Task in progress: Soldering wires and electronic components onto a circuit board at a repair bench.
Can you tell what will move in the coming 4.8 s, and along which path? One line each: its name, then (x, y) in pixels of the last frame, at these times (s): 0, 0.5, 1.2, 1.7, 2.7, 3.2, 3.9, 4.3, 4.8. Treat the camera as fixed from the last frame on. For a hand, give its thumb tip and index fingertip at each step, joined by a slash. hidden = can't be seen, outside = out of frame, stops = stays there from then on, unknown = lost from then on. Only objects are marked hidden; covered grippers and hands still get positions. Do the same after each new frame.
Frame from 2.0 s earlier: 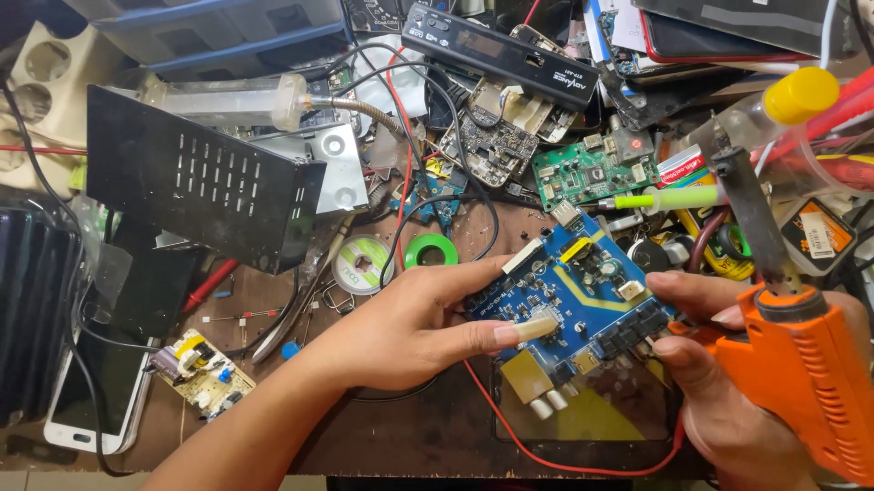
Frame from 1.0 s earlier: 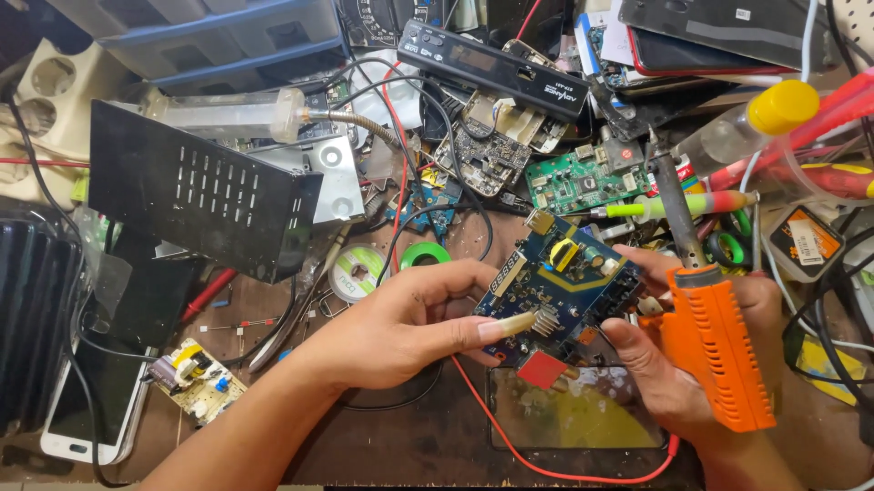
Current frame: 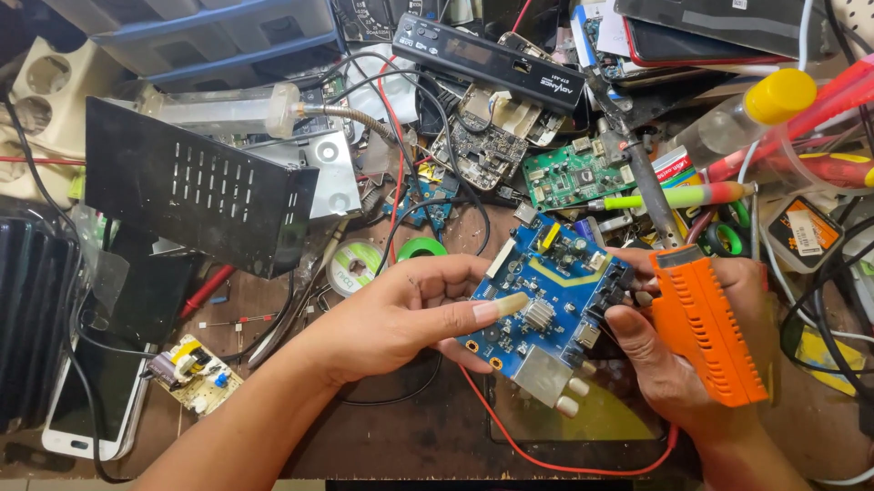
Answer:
blue circuit board: (549, 300) (550, 298) (553, 292) (516, 283) (485, 239) (486, 241) (486, 242) (482, 238) (475, 246)
orange soldering gun: (696, 303) (704, 309) (712, 320) (675, 348) (651, 358) (647, 347) (637, 348) (607, 371) (601, 364)
left hand: (494, 311)/(525, 293) (496, 317)/(531, 286) (500, 322)/(531, 289) (455, 245)/(473, 208) (417, 218)/(438, 194) (417, 217)/(437, 194) (417, 221)/(435, 195) (414, 221)/(426, 193) (409, 220)/(429, 196)
right hand: (611, 306)/(620, 257) (608, 307)/(621, 264) (611, 309)/(634, 253) (576, 354)/(609, 318) (618, 367)/(623, 325) (608, 347)/(613, 324) (601, 348)/(606, 337) (578, 376)/(598, 342) (589, 344)/(602, 336)

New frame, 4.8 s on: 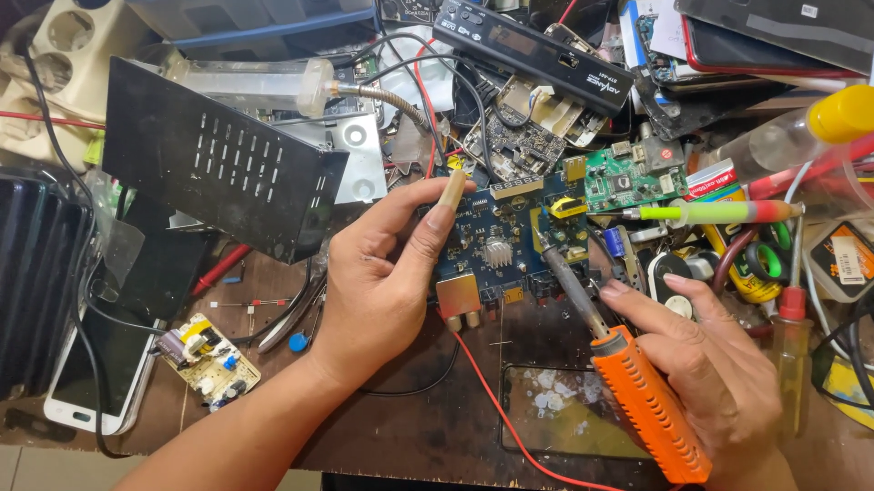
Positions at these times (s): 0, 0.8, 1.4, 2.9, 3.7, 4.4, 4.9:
right hand: (620, 354)/(633, 347) (611, 361)/(624, 346) (613, 360)/(624, 344) (607, 374)/(628, 346) (617, 354)/(625, 340) (612, 363)/(624, 344) (612, 366)/(622, 347)

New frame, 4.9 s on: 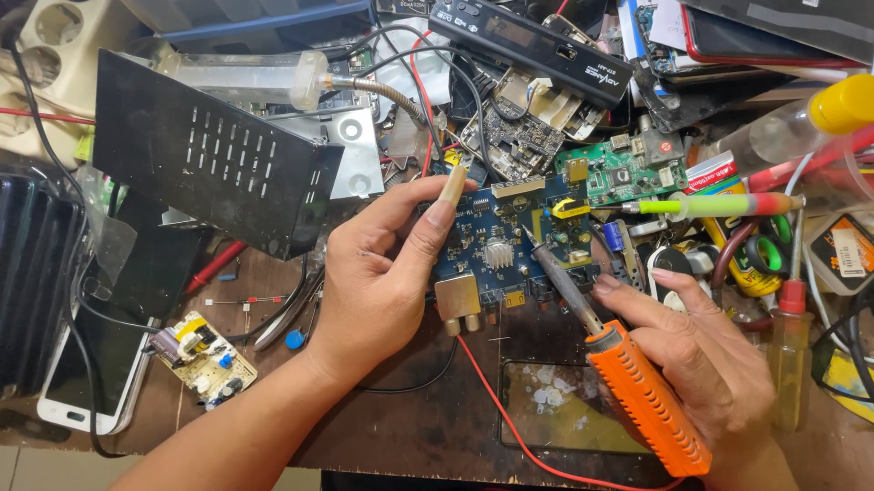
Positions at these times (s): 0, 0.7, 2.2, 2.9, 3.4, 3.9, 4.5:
orange soldering gun: (625, 368) (627, 369) (631, 368) (629, 368) (630, 366) (681, 386) (767, 359)
left hand: (447, 205)/(469, 185) (448, 207)/(470, 186) (448, 209)/(466, 187) (447, 208)/(468, 188) (445, 205)/(462, 185) (427, 190)/(453, 177) (444, 201)/(467, 181)
right hand: (609, 363)/(620, 343) (608, 365)/(623, 344) (607, 371)/(623, 343) (604, 373)/(622, 344) (607, 376)/(621, 340) (637, 373)/(663, 349) (684, 363)/(750, 336)

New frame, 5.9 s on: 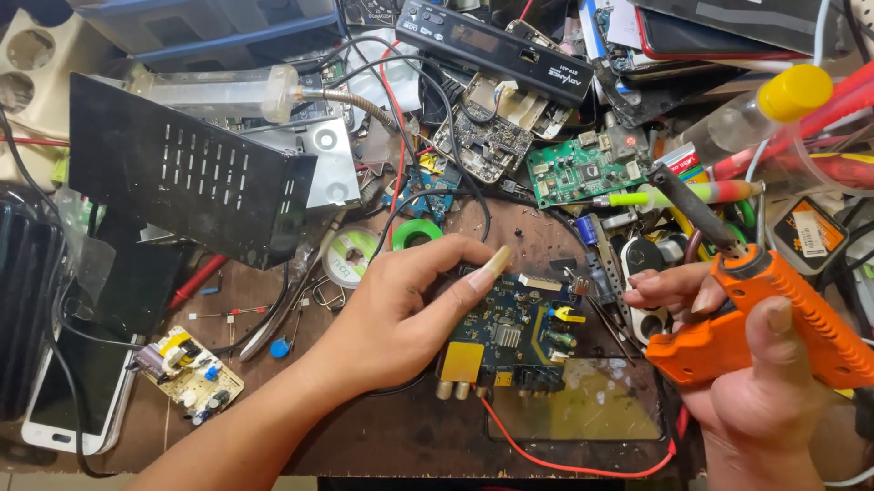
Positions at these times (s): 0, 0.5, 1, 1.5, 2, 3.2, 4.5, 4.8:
orange soldering gun: (758, 303) (772, 298) (654, 345) (631, 348) (747, 354) (709, 303) (671, 328) (681, 323)
metal tweezers: (610, 325) (610, 325) (610, 325) (587, 303) (598, 322) (445, 236) stops
left hand: (494, 274)/(498, 287) (500, 292)/(492, 280) (503, 286)/(464, 292) (502, 288)/(477, 275) (524, 324)/(520, 264) (447, 232)/(445, 222) (448, 225)/(448, 229) (451, 221)/(445, 227)
right hand: (769, 307)/(698, 303) (677, 302)/(675, 295) (607, 358)/(687, 334) (644, 348)/(654, 332) (645, 337)/(658, 318) (651, 312)/(664, 312) (626, 330)/(632, 321) (629, 328)/(646, 321)

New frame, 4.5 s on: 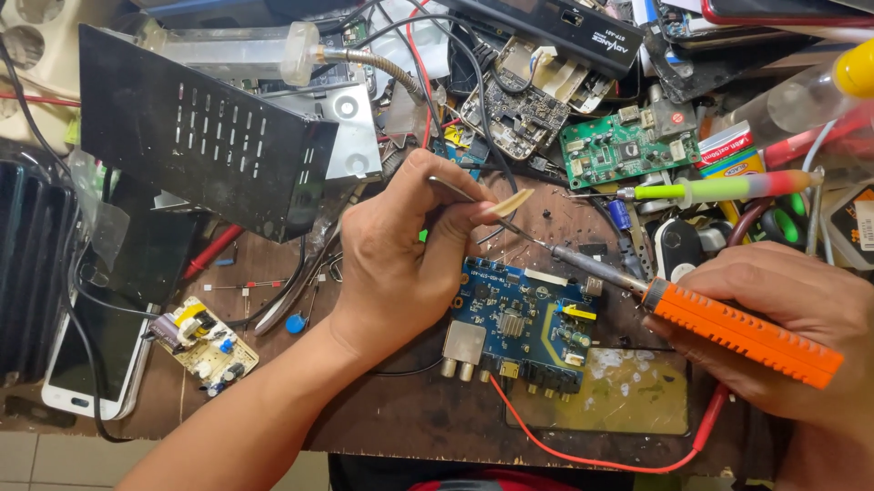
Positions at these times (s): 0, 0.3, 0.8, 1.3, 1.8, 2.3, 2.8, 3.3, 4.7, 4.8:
orange soldering gun: (707, 321) (718, 316) (737, 312) (792, 288) (807, 286) (764, 300) (747, 302) (741, 306) (641, 387) (629, 393)
metal tweezers: (485, 211) (479, 206) (488, 206) (465, 217) (464, 310) (497, 255) (513, 264) (523, 261) (457, 240) (449, 231)
left hand: (473, 201)/(473, 205) (476, 196)/(471, 203) (482, 203)/(475, 200) (465, 218)/(465, 200) (464, 322)/(499, 277) (498, 254)/(496, 244) (509, 270)/(499, 261) (495, 267)/(506, 279) (458, 237)/(448, 228) (445, 225)/(435, 216)
right hand: (658, 321)/(665, 312) (660, 318)/(679, 311) (669, 305)/(695, 308) (724, 288)/(726, 271) (785, 295)/(740, 295) (748, 303)/(700, 300) (722, 308)/(685, 301) (712, 312)/(683, 295) (572, 409)/(649, 348) (562, 406)/(638, 347)

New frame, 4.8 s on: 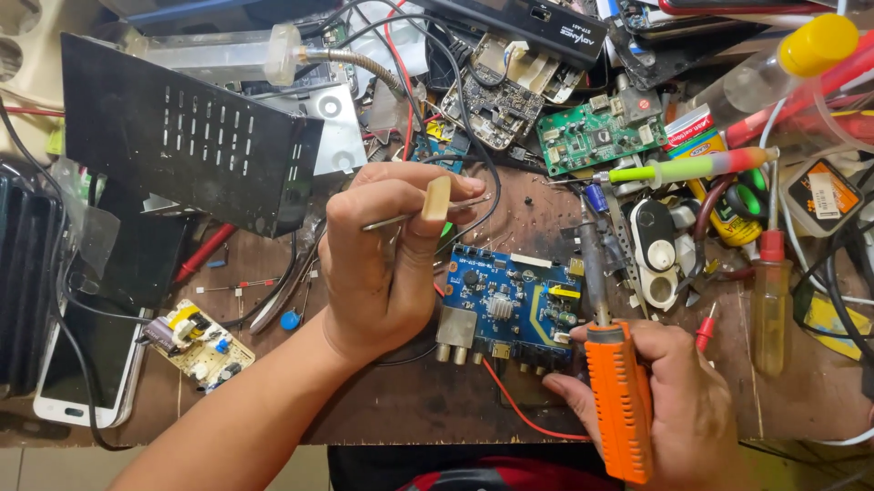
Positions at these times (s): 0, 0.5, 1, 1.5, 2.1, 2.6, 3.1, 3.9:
blue circuit board: (512, 307) (505, 302) (517, 291) (522, 284) (525, 277) (526, 301) (540, 311) (540, 311)
orange soldering gun: (613, 371) (605, 369) (667, 366) (703, 341) (719, 325) (664, 377) (754, 342) (755, 280)
metal tweezers: (429, 213) (416, 205) (414, 203) (416, 203) (420, 204) (406, 207) (533, 284) (582, 244)
left hand: (426, 213)/(416, 204) (416, 205)/(411, 192) (413, 204)/(405, 189) (419, 206)/(413, 185) (421, 210)/(419, 183) (399, 207)/(400, 190) (531, 260)/(544, 275) (556, 253)/(563, 223)
right hand: (552, 389)/(619, 327) (546, 383)/(603, 327) (589, 348)/(626, 321) (600, 320)/(610, 294) (607, 308)/(610, 287) (592, 359)/(604, 325) (630, 344)/(631, 297) (653, 257)/(661, 269)

